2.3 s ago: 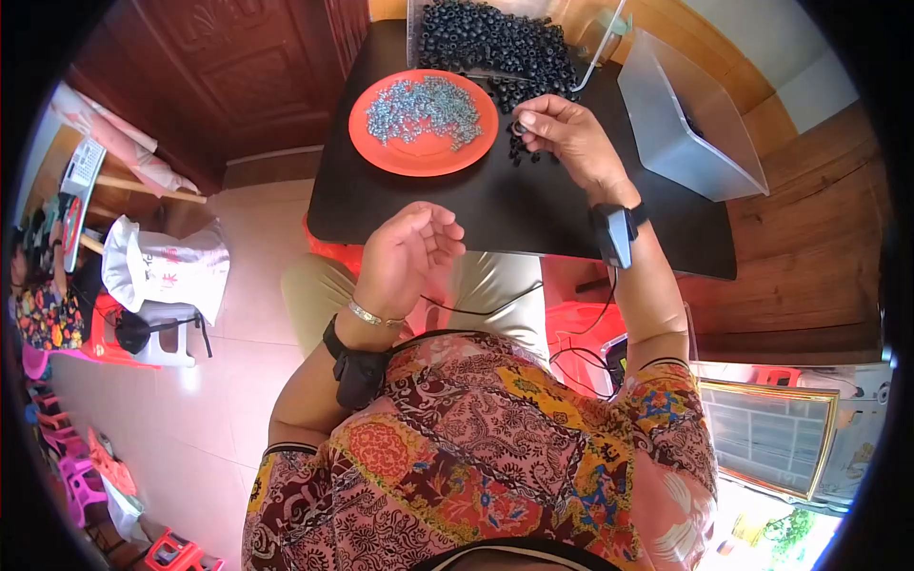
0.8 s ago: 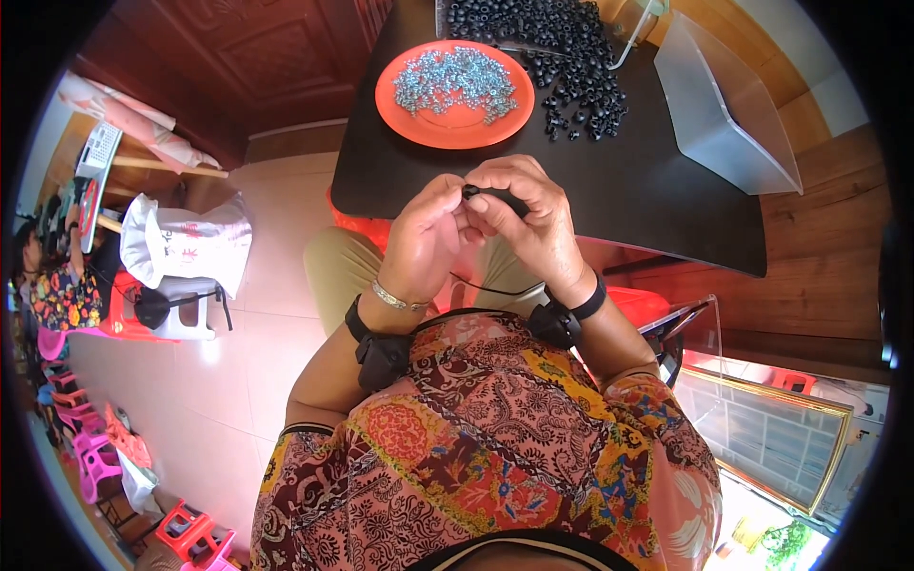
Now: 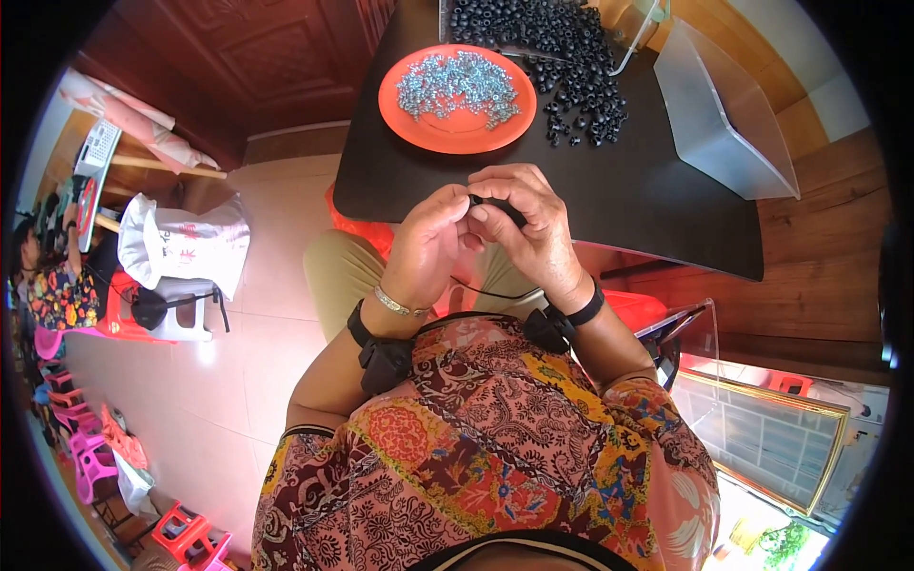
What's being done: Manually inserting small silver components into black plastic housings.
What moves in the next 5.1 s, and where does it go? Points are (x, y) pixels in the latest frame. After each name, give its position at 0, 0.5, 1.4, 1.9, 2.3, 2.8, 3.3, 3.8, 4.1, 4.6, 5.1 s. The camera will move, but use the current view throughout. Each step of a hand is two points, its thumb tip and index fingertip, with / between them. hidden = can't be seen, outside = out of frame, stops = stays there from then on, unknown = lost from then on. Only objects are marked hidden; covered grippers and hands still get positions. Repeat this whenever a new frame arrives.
black plastic housing: (473, 200) (452, 194) (443, 190) (466, 182) (476, 196) (474, 199) (463, 196) (476, 200) (479, 195) (479, 199) (470, 193)
small black plastic cap: hidden hidden hidden hidden hidden hidden hidden (529, 157) (495, 179) (480, 191) (476, 190)
left hand: (456, 196)/(475, 208) (438, 193)/(458, 203) (429, 189)/(449, 195) (451, 181)/(473, 187) (464, 192)/(489, 198) (458, 192)/(480, 202) (448, 193)/(467, 207) (459, 195)/(478, 207) (460, 191)/(484, 202) (463, 193)/(480, 204) (446, 190)/(480, 192)
right hand: (478, 211)/(480, 193) (502, 142)/(499, 131) (482, 110)/(480, 110) (479, 170)/(470, 160) (493, 194)/(483, 184) (499, 201)/(498, 189) (582, 144)/(578, 136) (538, 154)/(529, 147) (505, 178)/(496, 172) (490, 193)/(487, 191) (481, 204)/(476, 182)

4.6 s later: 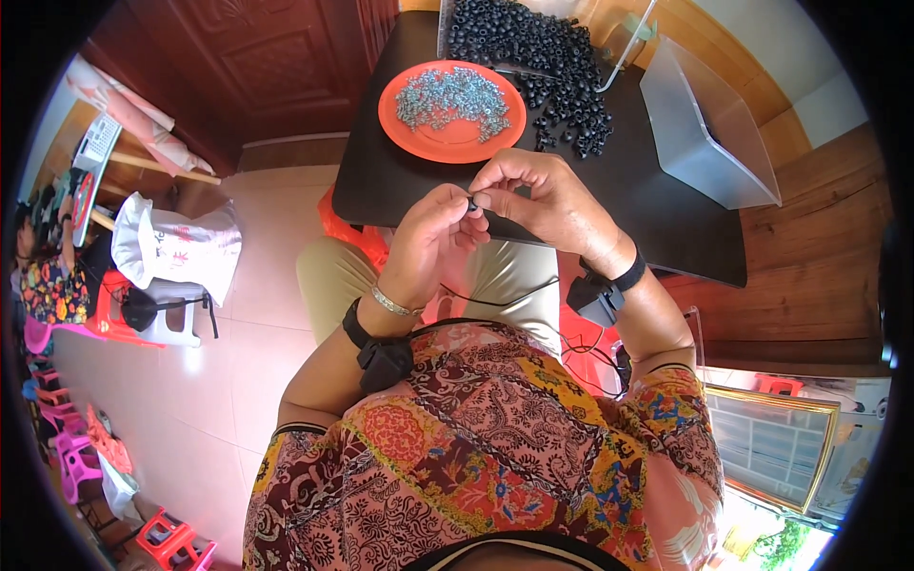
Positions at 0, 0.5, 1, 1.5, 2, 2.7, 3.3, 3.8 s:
right hand: (483, 198)/(480, 196) (474, 209)/(470, 187) (479, 206)/(473, 199) (481, 207)/(471, 201) (480, 208)/(480, 194) (474, 228)/(473, 194) (469, 221)/(467, 190) (466, 222)/(460, 192)

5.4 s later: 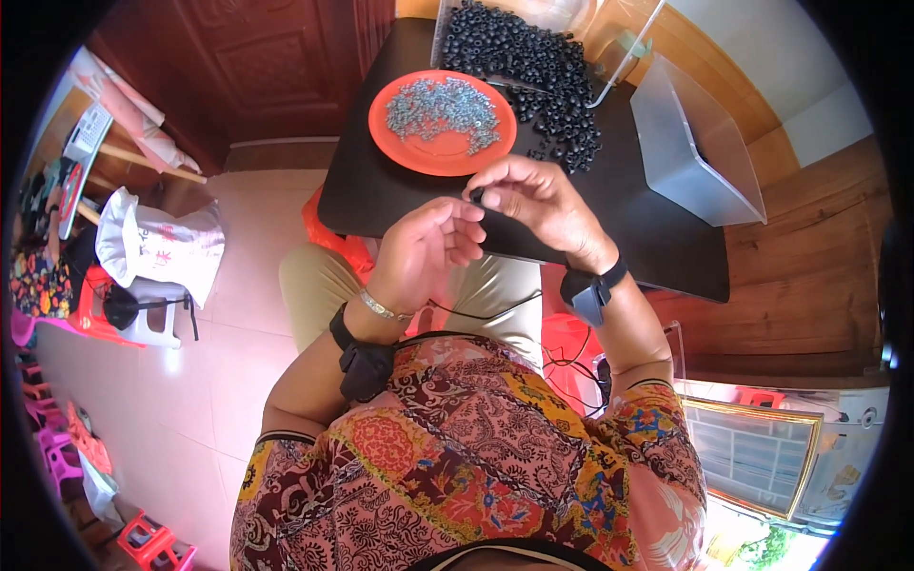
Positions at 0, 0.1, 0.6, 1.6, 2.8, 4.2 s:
black plastic housing: (476, 196) (460, 213) (453, 218) (434, 213) (442, 216) (431, 210)
left hand: (441, 204)/(471, 217) (440, 202)/(470, 214) (436, 213)/(460, 224) (419, 209)/(440, 220) (431, 206)/(449, 214) (418, 206)/(435, 216)
right hand: (490, 192)/(478, 182) (472, 216)/(458, 207) (464, 218)/(452, 211) (437, 137)/(434, 130) (458, 228)/(444, 203) (454, 130)/(450, 125)

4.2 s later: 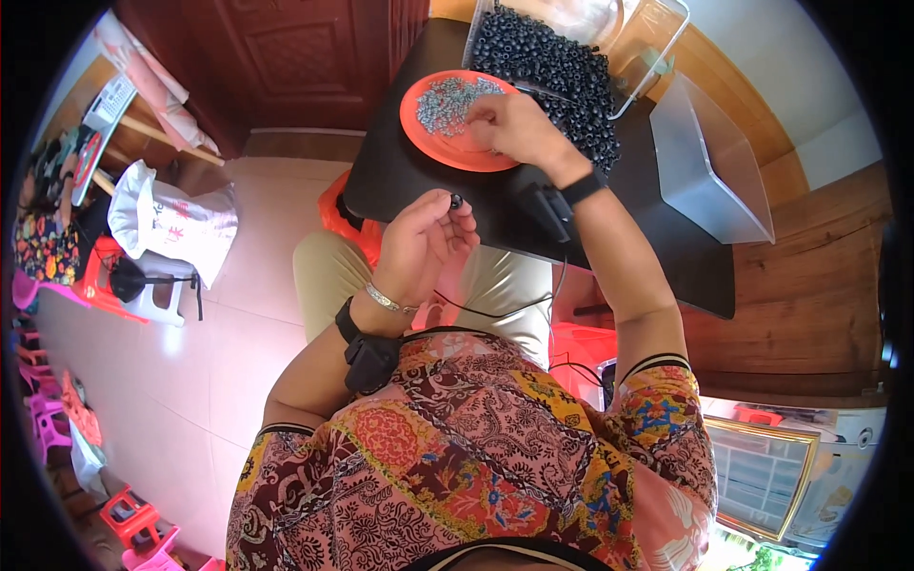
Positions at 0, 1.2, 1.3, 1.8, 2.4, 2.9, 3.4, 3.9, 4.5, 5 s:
black plastic housing: (456, 201) (469, 182) (464, 181) (405, 174) (336, 185) (351, 188) (344, 189) (357, 187) (384, 192) (470, 193)
left hand: (443, 196)/(459, 208) (454, 183)/(473, 199) (449, 183)/(467, 197) (391, 176)/(412, 187) (326, 189)/(345, 195) (334, 192)/(356, 200) (333, 194)/(352, 200) (346, 188)/(366, 194) (363, 188)/(385, 193) (448, 185)/(476, 199)
right hand: (481, 128)/(478, 124) (495, 170)/(478, 165) (489, 165)/(473, 161) (449, 153)/(438, 148) outside unknown

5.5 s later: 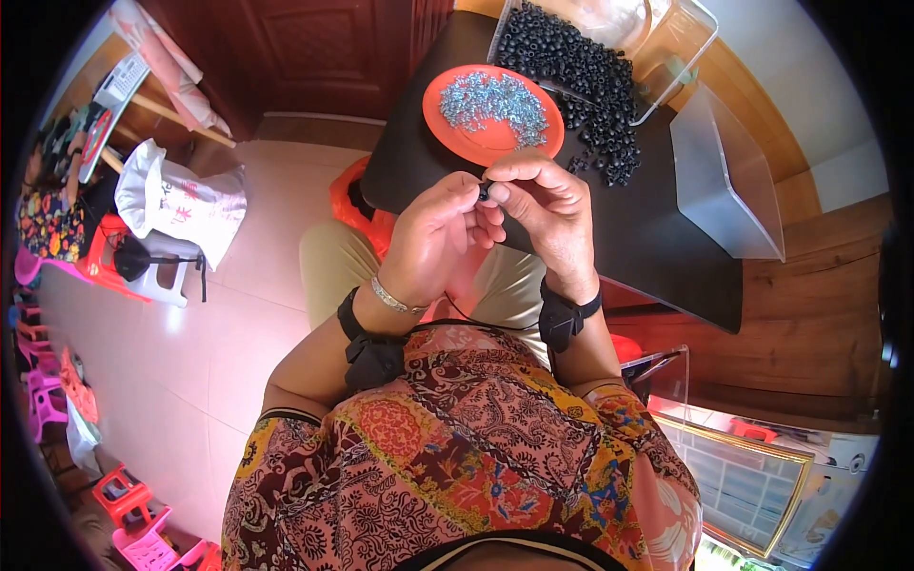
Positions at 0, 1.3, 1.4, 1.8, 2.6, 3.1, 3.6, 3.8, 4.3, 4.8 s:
black plastic housing: (483, 191) (478, 196) (477, 197) (464, 208) hidden hidden hidden hidden hidden hidden
black plastic housing: hidden hidden hidden hidden hidden (581, 124) (499, 201) (497, 202) (483, 210) (457, 193)
left hand: (462, 182)/(488, 195) (462, 189)/(480, 201) (463, 189)/(480, 201) (453, 202)/(466, 219) (441, 193)/(464, 201) (451, 195)/(475, 206) (482, 193)/(505, 196) (479, 196)/(503, 198) (469, 201)/(489, 204) (442, 189)/(460, 199)
right hand: (496, 192)/(493, 177) (475, 210)/(489, 184) (475, 211)/(490, 184) (465, 219)/(475, 196) (626, 120)/(629, 110) (582, 135)/(585, 123) (505, 212)/(508, 192) (500, 214)/(503, 193) (489, 224)/(490, 194) (507, 203)/(499, 177)

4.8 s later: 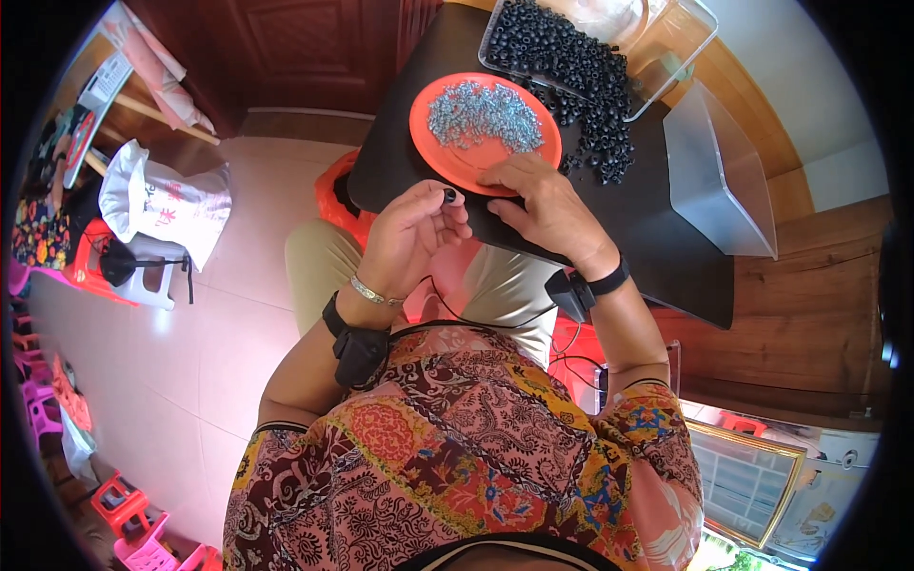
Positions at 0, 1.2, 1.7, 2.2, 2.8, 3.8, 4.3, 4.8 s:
black plastic housing: (448, 194) (447, 192) (470, 194) (471, 200) (472, 208) (495, 212) stops
left hand: (433, 190)/(452, 200) (433, 187)/(452, 197) (454, 191)/(478, 195) (463, 200)/(490, 212) (457, 200)/(479, 215) (478, 200)/(501, 211) (472, 205)/(501, 215) (473, 206)/(496, 210)
right hand: (500, 203)/(492, 176) (470, 158)/(463, 153) (480, 183)/(472, 178) (489, 222)/(490, 208) (581, 159)/(582, 156) (509, 222)/(502, 203) (509, 219)/(501, 202) (497, 229)/(500, 207)

